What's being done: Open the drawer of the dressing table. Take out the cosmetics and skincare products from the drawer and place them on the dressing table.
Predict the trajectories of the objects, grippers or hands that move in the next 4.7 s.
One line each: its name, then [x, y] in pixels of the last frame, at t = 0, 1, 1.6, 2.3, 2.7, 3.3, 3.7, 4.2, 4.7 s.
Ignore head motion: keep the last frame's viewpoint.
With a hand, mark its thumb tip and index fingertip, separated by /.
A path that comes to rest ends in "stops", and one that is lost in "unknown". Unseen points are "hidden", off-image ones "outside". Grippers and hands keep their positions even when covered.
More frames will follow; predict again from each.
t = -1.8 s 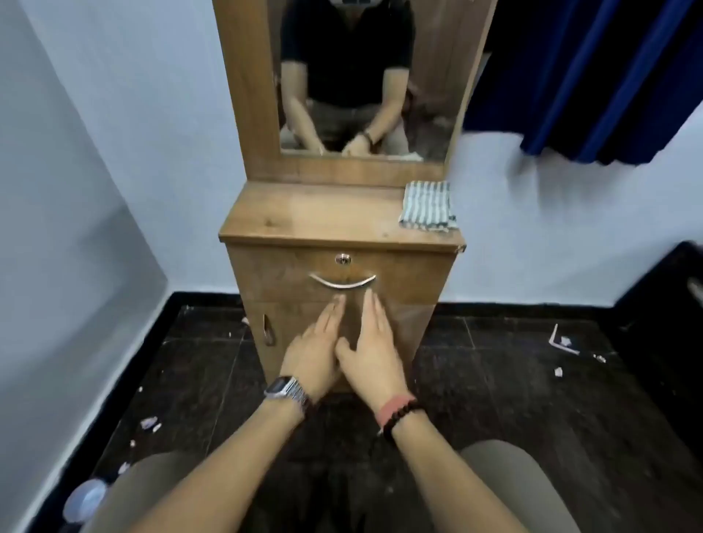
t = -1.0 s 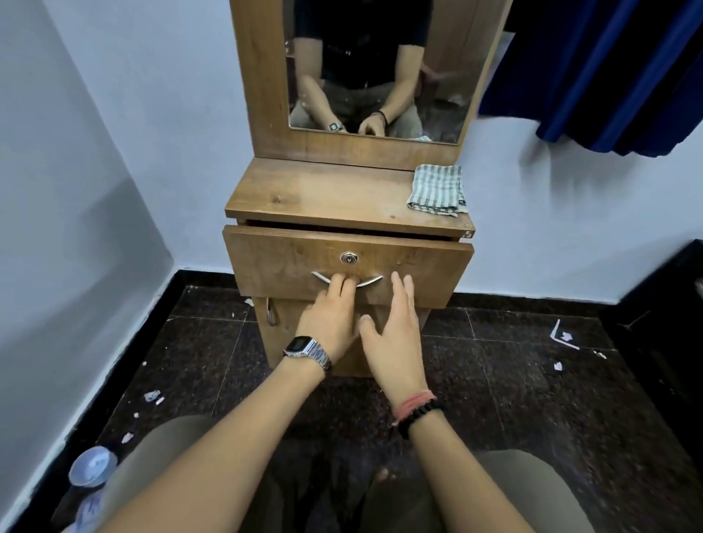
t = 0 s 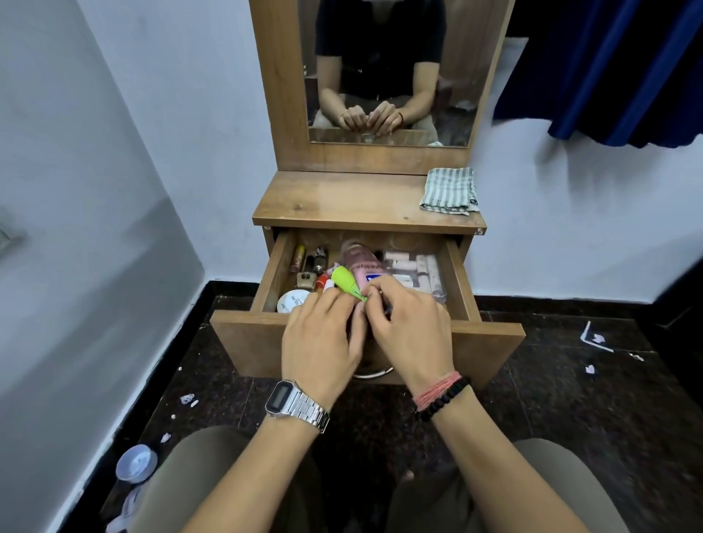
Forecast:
wooden drawer with metal handle: [369, 349] [362, 392] stops
clear plastic box of false nails: [415, 271] [415, 271] [415, 271] [448, 297] [440, 289] [401, 230] [324, 209] [329, 210] [327, 203]
left hand: [358, 305]/[355, 313] [373, 300]/[349, 328] [415, 281]/[394, 277] [424, 274]/[418, 276] [426, 279]/[403, 275] [365, 213]/[354, 200] [309, 213]/[286, 206] [318, 219]/[296, 204] [326, 223]/[314, 194]
right hand: [374, 287]/[370, 297] [399, 308]/[389, 315] [404, 311]/[396, 316] [400, 314]/[392, 312] [388, 312]/[384, 317] [380, 317]/[373, 318] stops

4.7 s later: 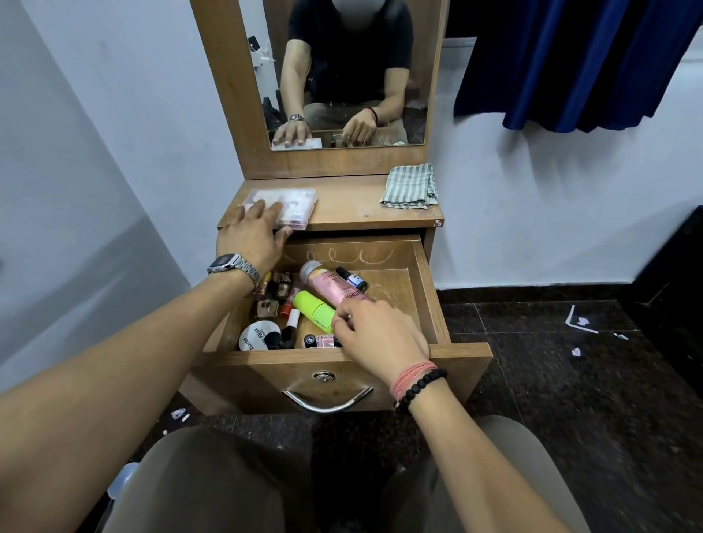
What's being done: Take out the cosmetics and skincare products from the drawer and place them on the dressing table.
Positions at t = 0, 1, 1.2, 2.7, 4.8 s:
clear plastic box of false nails: [282, 207] [279, 186] [280, 185] [273, 190] [273, 190]
left hand: [288, 226]/[276, 200] [284, 196]/[272, 189] [285, 195]/[272, 187] [289, 315]/[298, 300] unknown
right hand: [339, 312]/[334, 316] [337, 312]/[336, 316] [336, 312]/[335, 317] [330, 326]/[333, 335] unknown

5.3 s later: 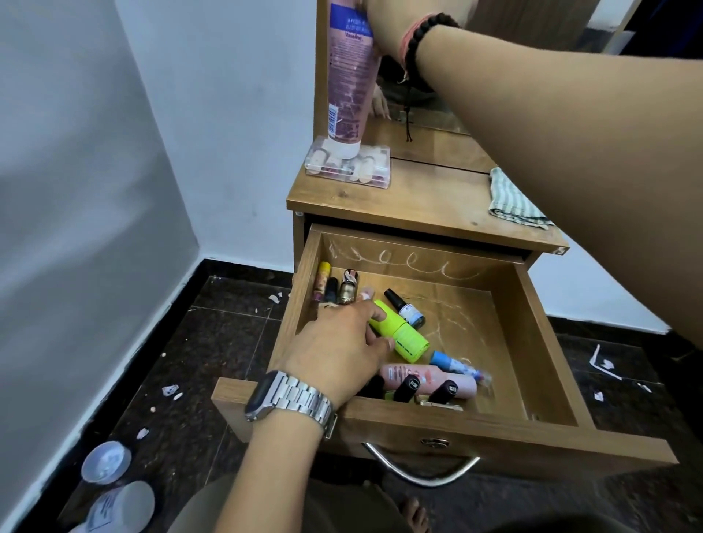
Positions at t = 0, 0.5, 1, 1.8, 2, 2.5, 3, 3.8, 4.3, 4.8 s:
neon green bottle: [400, 332] [400, 332] [400, 332] [400, 332] [405, 334] [411, 323] [433, 147] [413, 130] stops

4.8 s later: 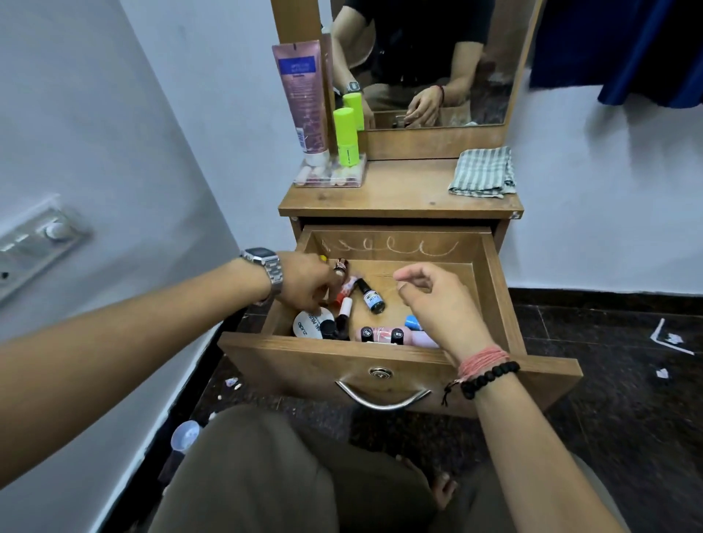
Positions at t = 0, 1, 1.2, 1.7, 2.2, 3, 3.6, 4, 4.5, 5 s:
round white jar: [311, 324] [315, 318] [314, 250] [312, 193] [303, 192] stops
small pink bottle with pale cap: [391, 336] [391, 336] [391, 336] [391, 336] [391, 336] [404, 335] [385, 207] [381, 186] [387, 180] [383, 169]
left hand: [322, 313]/[334, 298] [318, 333]/[339, 291] [315, 273]/[327, 229] [307, 202]/[311, 185] [338, 284]/[349, 284] [388, 328]/[396, 323] [382, 189]/[369, 176] [371, 166]/[360, 163] [384, 180]/[371, 162] [380, 184]/[384, 189]
right hand: [400, 279]/[394, 275] [400, 282]/[392, 277] [399, 283]/[391, 278] [402, 284]/[391, 279] [404, 281]/[392, 278] [409, 279]/[400, 271] [430, 270]/[420, 250] [423, 271]/[412, 255] [433, 288]/[407, 261] [428, 285]/[404, 263]

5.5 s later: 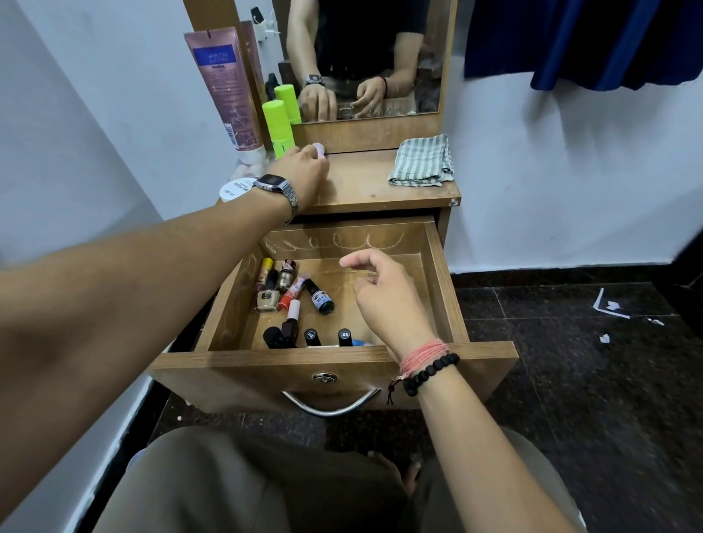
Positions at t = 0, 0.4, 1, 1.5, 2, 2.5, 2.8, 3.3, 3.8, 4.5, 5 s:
small pink bottle with pale cap: [317, 155] [303, 160] [275, 169] stops
black nail polish with light blue label: [319, 297] [319, 297] [319, 297] [315, 295] [297, 298] [283, 235] [271, 177] stops
dark nail polish with gold cap: [287, 275] [287, 275] [287, 275] [287, 275] [287, 275] [287, 275] [287, 275] [287, 275] [285, 277] [299, 195] [304, 170]
left hand: [310, 171]/[315, 170] [334, 174]/[344, 158] [232, 271]/[244, 264] [250, 273]/[257, 260] [242, 274]/[257, 258] [245, 274]/[259, 259] [245, 274]/[259, 259] [240, 272]/[254, 259] [220, 271]/[232, 251] [227, 267]/[241, 255] [229, 266]/[241, 256]
right hand: [367, 283]/[340, 260] [368, 277]/[345, 256] [336, 290]/[325, 277] [310, 300]/[317, 293] [279, 283]/[291, 270] [278, 247]/[282, 232] [265, 184]/[274, 171] [254, 166]/[259, 134] [291, 264]/[276, 264] [292, 204]/[295, 192] [296, 179]/[304, 170]

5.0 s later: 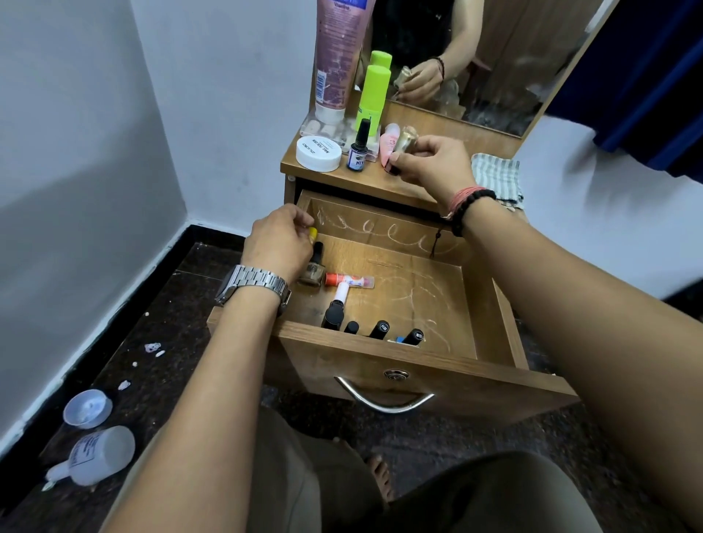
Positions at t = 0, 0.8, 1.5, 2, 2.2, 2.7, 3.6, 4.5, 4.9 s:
dark nail polish with gold cap: [400, 153] [385, 157] [380, 154] [386, 153] stops
square beige nail polish with black cap: [314, 269] [314, 269] [314, 269] [314, 269] [314, 269] [324, 256] [346, 227] [413, 168] [407, 163]
right hand: [390, 160]/[398, 153] [370, 166]/[384, 148] [372, 166]/[385, 146] [362, 191]/[355, 180] [320, 268]/[328, 243] [301, 272]/[319, 245] [339, 236]/[342, 217] [406, 178]/[419, 161] [397, 181]/[416, 157]

